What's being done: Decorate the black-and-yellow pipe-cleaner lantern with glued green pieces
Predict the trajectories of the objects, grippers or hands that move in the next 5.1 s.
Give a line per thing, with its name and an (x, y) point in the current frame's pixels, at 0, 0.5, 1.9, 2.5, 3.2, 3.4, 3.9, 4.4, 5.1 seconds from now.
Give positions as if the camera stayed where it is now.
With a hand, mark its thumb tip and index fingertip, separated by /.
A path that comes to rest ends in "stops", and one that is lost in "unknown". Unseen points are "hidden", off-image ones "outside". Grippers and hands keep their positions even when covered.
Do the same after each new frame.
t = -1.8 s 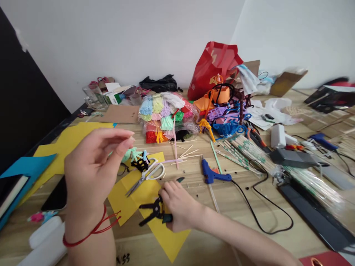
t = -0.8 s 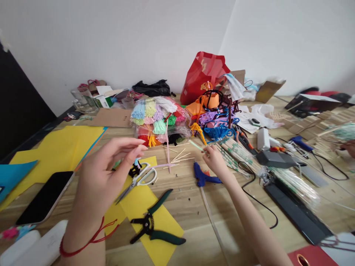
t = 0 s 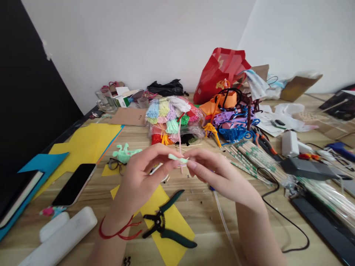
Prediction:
light green pipe cleaner: (179, 158) (211, 152) (180, 153) (186, 154) (180, 156) (180, 160) (183, 161) (186, 154) (181, 164)
short wooden stick: hidden (184, 159) hidden hidden hidden hidden (178, 162) (181, 155) (178, 166)
left hand: (179, 160)/(181, 160) (182, 159)/(182, 155) (178, 159)/(188, 152) (180, 160)/(190, 150) (177, 159)/(185, 154) (177, 161)/(175, 142) (181, 164)/(165, 167) (184, 161)/(181, 152) (178, 161)/(179, 166)
right hand: (187, 163)/(181, 166) (185, 160)/(190, 162) (186, 159)/(186, 159) (188, 158)/(191, 159) (184, 164)/(186, 154) (184, 167)/(181, 157) (184, 167)/(187, 161) (186, 158)/(189, 156) (183, 164)/(183, 164)

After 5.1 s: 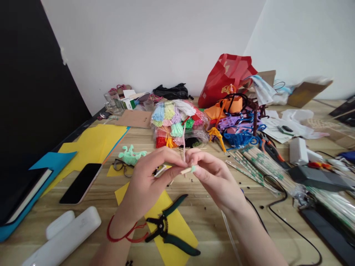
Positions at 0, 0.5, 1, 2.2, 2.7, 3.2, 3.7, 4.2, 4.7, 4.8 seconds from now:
light green pipe cleaner: (193, 169) (183, 163) (195, 158) (194, 165) (189, 161) stops
short wooden stick: (186, 171) hidden hidden (189, 162) (187, 161) (186, 160) (186, 159) (187, 159) hidden hidden
left hand: (187, 165)/(187, 170) (176, 162)/(181, 166) (193, 160)/(188, 169) (192, 162)/(187, 163) (185, 155)/(182, 160) (198, 164)/(188, 164) (195, 159)/(180, 167) (196, 162)/(188, 164) (191, 157)/(187, 164) (189, 156)/(186, 164)
right hand: (191, 169)/(191, 169) (190, 165)/(186, 167) (202, 162)/(199, 161) (196, 168)/(193, 177) (188, 167)/(186, 167) (190, 163)/(194, 179) (190, 167)/(185, 166) (193, 163)/(190, 174) (189, 165)/(188, 173) (190, 166)/(188, 169)

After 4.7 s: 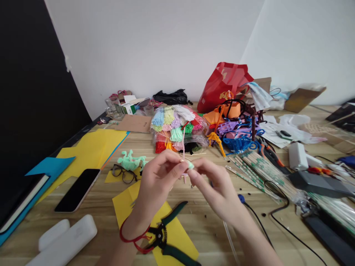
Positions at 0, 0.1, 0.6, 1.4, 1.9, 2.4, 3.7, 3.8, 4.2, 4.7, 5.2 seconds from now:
light green pipe cleaner: (190, 166) (190, 166) (192, 166) (192, 169) (194, 171) (194, 168) (191, 166) (192, 167) (190, 167) (189, 174) (188, 167)
left hand: (190, 163)/(186, 170) (188, 162)/(185, 170) (192, 169)/(192, 167) (190, 168)/(191, 171) (192, 167)/(186, 176) (195, 167)/(191, 171) (190, 165)/(189, 167) (190, 166)/(191, 168) (186, 164)/(185, 171) (190, 173)/(186, 173) (188, 168)/(189, 167)
right hand: (189, 171)/(188, 179) (190, 172)/(187, 175) (195, 167)/(201, 183) (193, 168)/(200, 188) (196, 174)/(197, 190) (195, 161)/(206, 186) (193, 165)/(202, 186) (195, 165)/(208, 185) (190, 177)/(186, 175) (190, 174)/(204, 193) (189, 172)/(187, 188)

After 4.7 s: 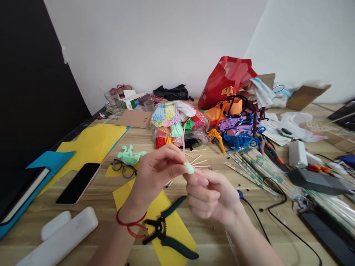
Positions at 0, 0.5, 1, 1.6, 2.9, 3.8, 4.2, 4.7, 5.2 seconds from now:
light green pipe cleaner: (189, 168) (189, 162) (186, 164) (185, 173) (185, 158) (182, 165) (183, 166) (182, 159) (184, 159)
left hand: (191, 168)/(187, 168) (188, 163)/(189, 162) (186, 160)/(183, 167) (190, 169)/(179, 173) (181, 162)/(183, 162) (185, 157)/(182, 155) (185, 160)/(182, 160) (184, 157)/(183, 153) (187, 162)/(185, 153)
right hand: (190, 169)/(204, 188) (189, 167)/(187, 182) (186, 172)/(184, 173) (188, 172)/(191, 197) (184, 166)/(188, 168) (187, 167)/(184, 167) (189, 164)/(187, 168) stops

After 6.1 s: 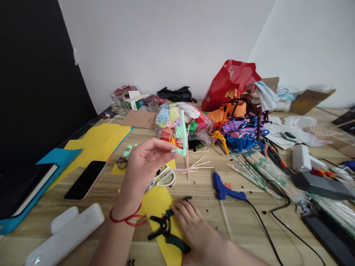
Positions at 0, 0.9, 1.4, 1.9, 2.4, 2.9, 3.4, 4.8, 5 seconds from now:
green-handled wire cutters: (167, 225) (206, 170) (196, 166) (199, 165) (196, 164) (187, 164) (158, 218) stops
light green pipe cleaner: (182, 151) (180, 155) (188, 160) (190, 159) (191, 156) (169, 146) (164, 146) (167, 145) (174, 151)
blue hot glue gun: (223, 189) (223, 189) (223, 189) (223, 189) (223, 189) (223, 189) (223, 189) (237, 155) (227, 155)
left hand: (182, 154)/(173, 150) (176, 152)/(170, 149) (184, 156)/(178, 155) (182, 155)/(179, 154) (183, 154)/(176, 154) (170, 144)/(169, 142) (163, 138)/(160, 143) (174, 147)/(168, 146) (177, 153)/(171, 151)
right hand: (178, 260)/(171, 211) (209, 180)/(206, 154) (200, 179)/(197, 152) (203, 177)/(198, 158) (201, 174)/(196, 159) (194, 183)/(187, 161) (162, 241)/(160, 205) (230, 160)/(221, 161) (245, 150)/(214, 160)

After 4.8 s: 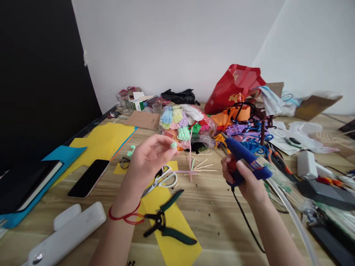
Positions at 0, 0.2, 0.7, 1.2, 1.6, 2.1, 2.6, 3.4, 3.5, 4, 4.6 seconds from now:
light green pipe cleaner: (174, 146) (180, 152) (186, 149) (186, 151) (185, 152) (185, 153) (186, 152) (185, 152) (185, 151) (184, 149) (181, 146)
blue hot glue gun: (244, 159) (238, 158) (239, 163) (239, 165) (238, 166) (236, 166) (235, 166) (235, 167) (236, 167) (232, 164) (223, 158)
left hand: (180, 148)/(174, 147) (183, 154)/(177, 152) (182, 152)/(187, 149) (185, 155)/(185, 151) (188, 156)/(184, 153) (187, 156)/(185, 153) (189, 155)/(184, 154) (187, 155)/(183, 154) (187, 155)/(183, 154) (187, 152)/(181, 150) (182, 149)/(177, 146)
right hand: (235, 164)/(225, 164) (252, 153)/(219, 163) (245, 158)/(218, 145) (245, 162)/(221, 147) (243, 160)/(216, 150) (239, 160)/(217, 147) (238, 162)/(218, 145) (235, 165)/(219, 149) (234, 164)/(218, 149) (252, 154)/(210, 147) (244, 144)/(202, 174)

